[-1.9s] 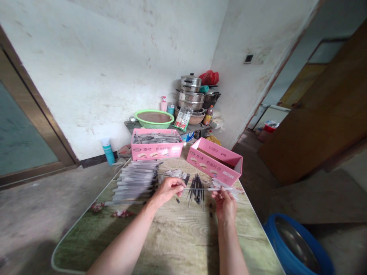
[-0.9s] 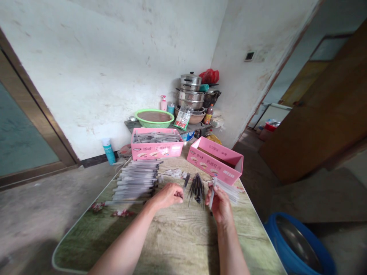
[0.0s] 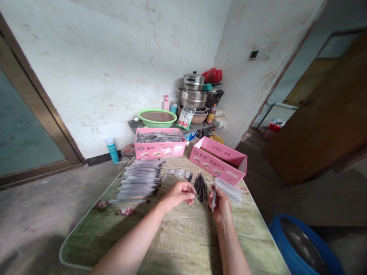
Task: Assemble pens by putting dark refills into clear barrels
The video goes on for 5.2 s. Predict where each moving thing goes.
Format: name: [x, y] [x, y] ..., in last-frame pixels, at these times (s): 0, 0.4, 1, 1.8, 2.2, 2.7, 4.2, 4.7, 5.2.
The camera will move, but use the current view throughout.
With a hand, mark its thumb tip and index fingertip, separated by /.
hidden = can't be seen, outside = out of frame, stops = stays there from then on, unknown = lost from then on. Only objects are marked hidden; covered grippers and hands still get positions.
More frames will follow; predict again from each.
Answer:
clear pen barrel: [214, 198] [206, 191] [203, 190] [202, 188] [202, 188] [202, 188] [203, 191] [209, 193] [206, 198]
left hand: [196, 196]/[195, 194] [196, 195]/[195, 193] [195, 191]/[193, 191] [193, 186]/[191, 190] [196, 193]/[192, 188] [193, 184]/[190, 192] [194, 190]/[191, 187] [176, 179]/[184, 172] [184, 185]/[186, 184]
right hand: [215, 186]/[212, 186] [213, 186]/[212, 188] [209, 186]/[208, 187] [208, 186]/[207, 187] [208, 186]/[208, 187] [208, 186]/[207, 187] [209, 185]/[207, 188] [213, 185]/[209, 186] [208, 186]/[204, 187]

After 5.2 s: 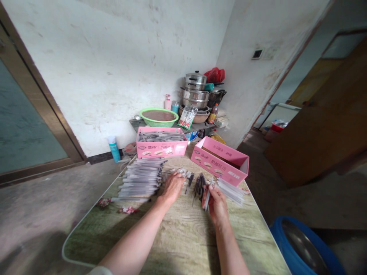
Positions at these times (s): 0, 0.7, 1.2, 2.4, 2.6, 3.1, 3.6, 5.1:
clear pen barrel: [208, 198] [190, 184] [191, 188] [131, 161] [132, 161] hidden hidden hidden
clear pen barrel: hidden hidden hidden hidden [233, 192] [222, 183] [222, 182] [220, 189]
dark pen refill: hidden hidden hidden hidden hidden hidden [190, 183] [200, 188]
left hand: [186, 185]/[188, 184] [188, 178]/[189, 176] [192, 182]/[189, 181] [133, 163]/[132, 160] [134, 164]/[132, 160] [151, 163]/[152, 155] [188, 190]/[188, 190] [189, 188]/[190, 191]
right hand: [210, 186]/[205, 187] [193, 194]/[190, 195] [194, 193]/[195, 204] [226, 188]/[221, 190] [234, 197]/[233, 194] [224, 191]/[224, 192] [219, 186]/[218, 190] [219, 186]/[219, 190]

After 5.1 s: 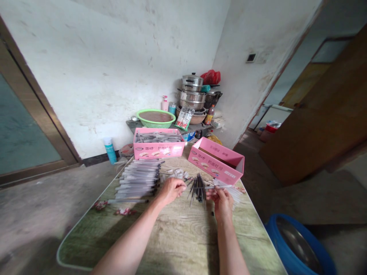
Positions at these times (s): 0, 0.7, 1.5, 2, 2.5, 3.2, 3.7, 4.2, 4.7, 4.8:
clear pen barrel: [217, 188] [210, 189] [210, 188] [208, 189] [207, 187] [204, 188] stops
left hand: [186, 188]/[187, 191] [180, 187]/[180, 188] [184, 186]/[193, 183] [179, 183]/[182, 182] [191, 187]/[191, 186] [195, 189]/[194, 189] [195, 191]/[192, 186] [195, 192]/[192, 183] [194, 188]/[192, 182] [194, 187]/[193, 183]
right hand: [215, 186]/[216, 189] [213, 188]/[213, 189] [213, 188]/[213, 189] [211, 188]/[212, 191] [209, 187]/[209, 190] [206, 186]/[205, 190] stops

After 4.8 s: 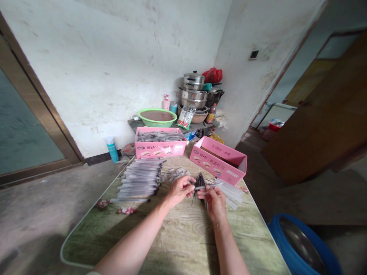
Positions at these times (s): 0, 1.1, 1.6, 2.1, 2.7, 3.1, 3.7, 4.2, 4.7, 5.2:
clear pen barrel: [205, 187] [211, 189] [211, 190] [205, 190] [190, 187] [190, 186] [190, 186] [182, 181] [146, 166] [135, 161]
left hand: [196, 187]/[195, 182] [183, 185]/[185, 186] [176, 181]/[180, 179] [177, 184]/[179, 182] [181, 174]/[179, 173] [187, 178]/[185, 177] [187, 176]/[185, 175] [174, 167]/[173, 164] [156, 169]/[165, 166] [136, 160]/[134, 157]
right hand: [207, 186]/[206, 189] [212, 186]/[210, 189] [210, 187]/[209, 189] [205, 188]/[202, 189] [194, 193]/[192, 200] [194, 192]/[190, 197] [195, 190]/[190, 195] [196, 188]/[190, 192] [210, 185]/[205, 190] [213, 184]/[208, 187]

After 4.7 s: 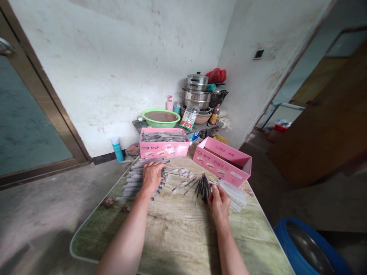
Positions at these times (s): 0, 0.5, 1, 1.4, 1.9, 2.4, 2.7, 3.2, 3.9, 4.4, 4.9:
clear pen barrel: [150, 166] [140, 161] [140, 164] hidden hidden hidden hidden hidden hidden hidden hidden
clear pen barrel: hidden hidden hidden [223, 193] [220, 194] [221, 191] [227, 189] [224, 189] [219, 186] [225, 189] [224, 188]
dark pen refill: hidden hidden hidden hidden [191, 182] [192, 183] [204, 187] [205, 190] hidden hidden hidden
left hand: [160, 169]/[169, 166] [141, 160]/[139, 157] [136, 167]/[139, 162] [166, 168]/[170, 165] [185, 188]/[187, 189] [186, 187]/[186, 188] [191, 190]/[192, 191] [194, 192]/[196, 194] [179, 172]/[181, 170] [197, 191]/[201, 193] unknown
right hand: [214, 186]/[208, 191] [217, 185]/[211, 188] [237, 192]/[234, 194] [223, 198]/[225, 201] [225, 187]/[225, 196] [223, 187]/[224, 189] [228, 188]/[231, 190] [225, 188]/[228, 190] [220, 188]/[222, 187] [230, 190]/[232, 191] [227, 190]/[229, 190]

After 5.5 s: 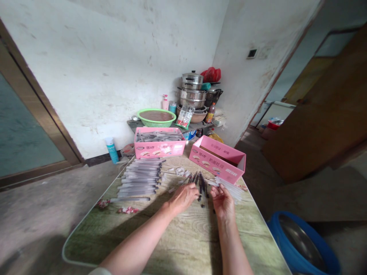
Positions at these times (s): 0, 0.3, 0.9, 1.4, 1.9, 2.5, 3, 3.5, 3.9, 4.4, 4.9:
clear pen barrel: [217, 185] [207, 188] [207, 186] [203, 186] [202, 185] [203, 186] [203, 185] [203, 185] [203, 186] [209, 185] [205, 192]
left hand: [198, 196]/[199, 200] [192, 179]/[191, 183] [192, 182]/[193, 184] [194, 184]/[190, 190] [193, 184]/[189, 188] [196, 189]/[191, 185] [197, 188]/[192, 188] [196, 187]/[192, 188] [196, 188]/[192, 189] [177, 172]/[177, 171] [182, 183]/[183, 184]
right hand: [219, 185]/[220, 186] [210, 186]/[208, 185] [210, 184]/[210, 185] [207, 184]/[207, 186] [206, 184]/[206, 187] [207, 184]/[207, 186] [207, 184]/[208, 186] [208, 184]/[208, 186] [207, 184]/[208, 187] [213, 183]/[213, 185] [207, 184]/[204, 181]

